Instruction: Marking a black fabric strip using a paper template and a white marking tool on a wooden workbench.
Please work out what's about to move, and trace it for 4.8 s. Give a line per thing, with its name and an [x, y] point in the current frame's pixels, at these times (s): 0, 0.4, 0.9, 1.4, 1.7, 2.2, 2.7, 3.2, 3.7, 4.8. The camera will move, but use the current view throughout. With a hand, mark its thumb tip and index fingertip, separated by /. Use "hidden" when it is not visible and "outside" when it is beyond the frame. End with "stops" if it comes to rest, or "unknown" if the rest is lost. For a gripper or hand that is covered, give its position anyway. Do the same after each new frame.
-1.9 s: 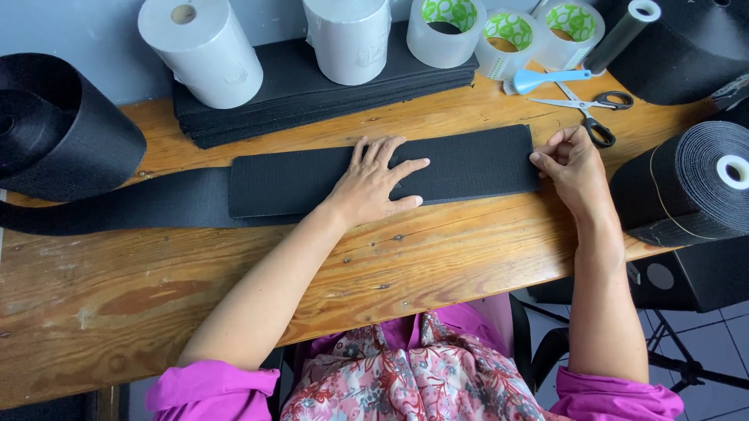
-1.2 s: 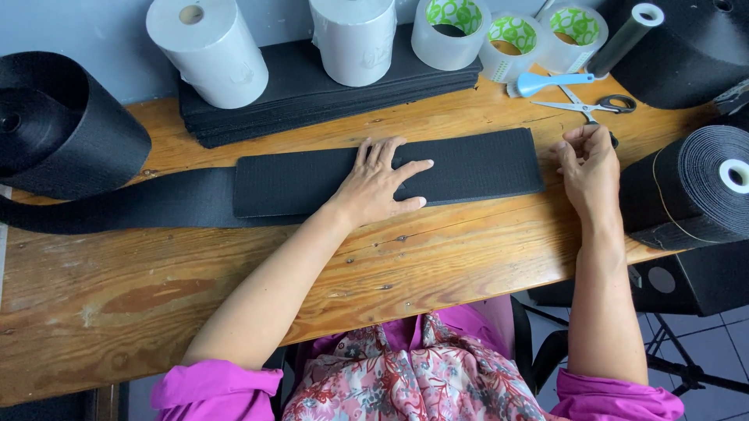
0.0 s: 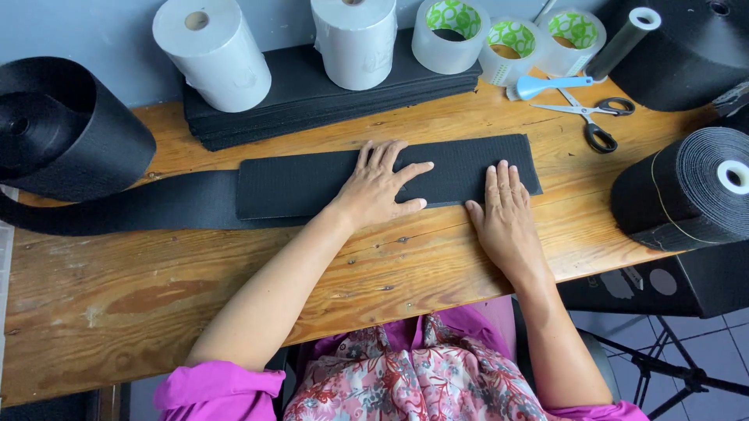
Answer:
left hand: [421, 205]/[425, 168] [422, 204]/[425, 169] [427, 205]/[421, 173] [425, 204]/[408, 167] [371, 224]/[369, 154] [342, 223]/[341, 175] [341, 221]/[341, 181] [340, 221]/[343, 180] [381, 220]/[391, 186] [317, 230]/[304, 160]
right hand: [467, 205]/[491, 171] [464, 204]/[487, 170] [420, 150]/[424, 113] [405, 138]/[409, 109] [401, 146]/[408, 112] [401, 146]/[408, 113] [399, 151]/[404, 116] [398, 152]/[402, 120] stops

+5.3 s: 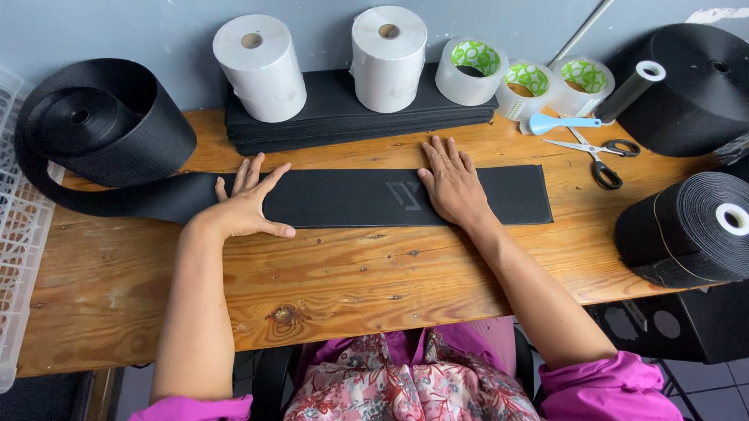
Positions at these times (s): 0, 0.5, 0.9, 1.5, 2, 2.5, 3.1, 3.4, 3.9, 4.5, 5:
black rectangular template with logo: [404, 196] [403, 197] [404, 197] [412, 197] [439, 196] [448, 196] [449, 196] [450, 197] [449, 196] [437, 199] [420, 202]
long black fabric strip: [181, 198] [179, 198] [181, 197] [183, 204] [196, 217] [195, 220] [196, 219] [195, 219] [197, 217] [197, 208] [200, 205]
left hand: [298, 237]/[287, 165] [296, 236]/[284, 165] [296, 237]/[284, 165] [306, 238]/[292, 170] [335, 247]/[316, 174] [327, 250]/[314, 177] [325, 248]/[315, 180] [326, 247]/[315, 183] [324, 246]/[316, 182] [305, 240]/[303, 177] [308, 221]/[298, 160]
right hand: [419, 169]/[424, 146] [419, 169]/[424, 146] [419, 169]/[424, 145] [427, 168]/[431, 144] [454, 168]/[454, 143] [460, 169]/[457, 144] [461, 169]/[457, 145] [462, 169]/[458, 145] [462, 169]/[460, 145] [450, 170]/[451, 145] [433, 175]/[436, 150]

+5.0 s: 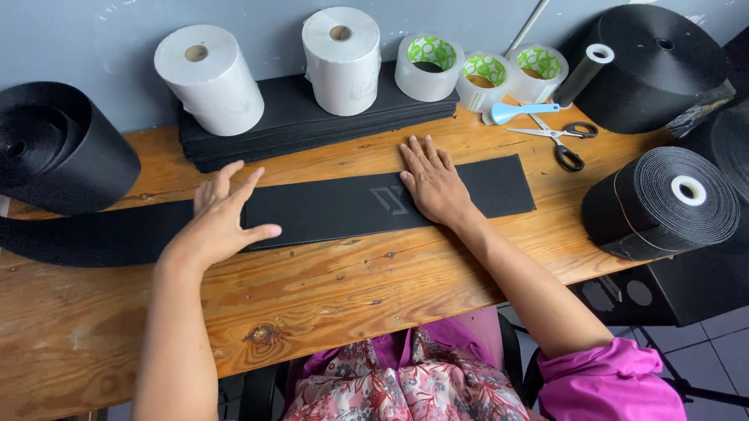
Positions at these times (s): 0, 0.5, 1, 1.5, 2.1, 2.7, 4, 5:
black rectangular template with logo: [391, 201] [393, 200] [387, 199] [339, 213] stops
long black fabric strip: [135, 234] [135, 234] [171, 227] [119, 243] stops
left hand: [277, 234]/[260, 171] [332, 219]/[336, 189] [409, 215]/[407, 173] [358, 228]/[357, 191] stops
right hand: [401, 173]/[402, 147] [401, 172]/[402, 144] [413, 171]/[412, 134] [364, 184]/[359, 150] [509, 171]/[492, 163] [474, 182]/[483, 147] [401, 239]/[427, 192] unknown

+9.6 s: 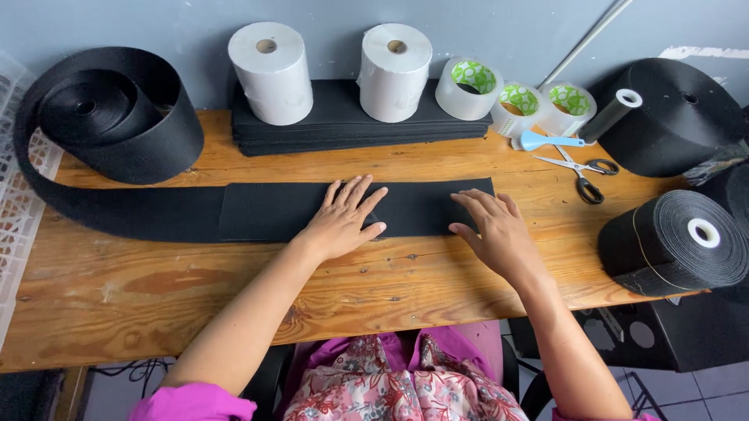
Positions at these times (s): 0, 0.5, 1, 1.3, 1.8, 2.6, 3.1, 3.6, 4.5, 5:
black rectangular template with logo: [359, 210] [362, 209] [368, 209] [387, 209] [427, 209] [438, 209] stops
long black fabric strip: [159, 213] [159, 213] [159, 213] [177, 214] [216, 213] [221, 214] [220, 213] [217, 212] [212, 215] [206, 215]
left hand: [383, 226]/[383, 192] [384, 224]/[382, 193] [388, 225]/[386, 191] [408, 224]/[407, 190] [413, 223]/[411, 187] [349, 246]/[354, 201] [349, 244]/[358, 207] [349, 239]/[360, 208] [345, 234]/[358, 208] [348, 231]/[351, 183]
right hand: [452, 231]/[456, 197] [386, 202]/[382, 181] [389, 205]/[388, 175] [410, 205]/[406, 174] [448, 206]/[441, 176] [463, 204]/[455, 175] [463, 204]/[454, 175] [464, 204]/[455, 176] [373, 208]/[372, 175] [370, 210]/[365, 179]

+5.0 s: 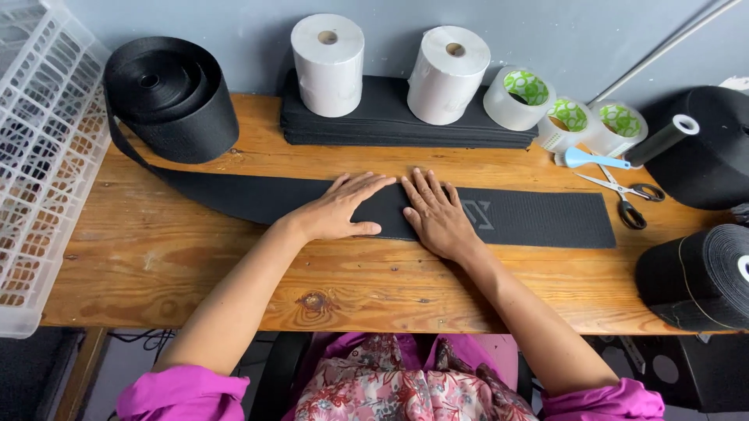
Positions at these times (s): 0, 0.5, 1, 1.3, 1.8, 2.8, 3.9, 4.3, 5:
black rectangular template with logo: [475, 215] [506, 217] [518, 219] [518, 219] [520, 221] [519, 220] [509, 224] [497, 226] [496, 225]
long black fabric strip: [255, 198] [307, 213] [306, 214] [306, 214] [306, 214] [275, 224] [273, 228] [258, 231] [250, 232]
loosely wound black fabric roll: [171, 99] [171, 99] [171, 99] [149, 94] [139, 101] stops
left hand: [386, 229]/[392, 182] [337, 198]/[338, 171] [255, 143]/[239, 111] [212, 117]/[180, 88] [293, 144]/[286, 115] [364, 224]/[371, 199] [381, 203]/[373, 203] [369, 208]/[359, 207] [368, 208]/[360, 206]
right hand: [405, 210]/[403, 179] [434, 214]/[430, 184] [446, 218]/[439, 187] [450, 220]/[442, 188] [450, 224]/[442, 193] [451, 224]/[442, 194] [437, 225]/[430, 194] [424, 225]/[418, 195] [423, 225]/[418, 194]

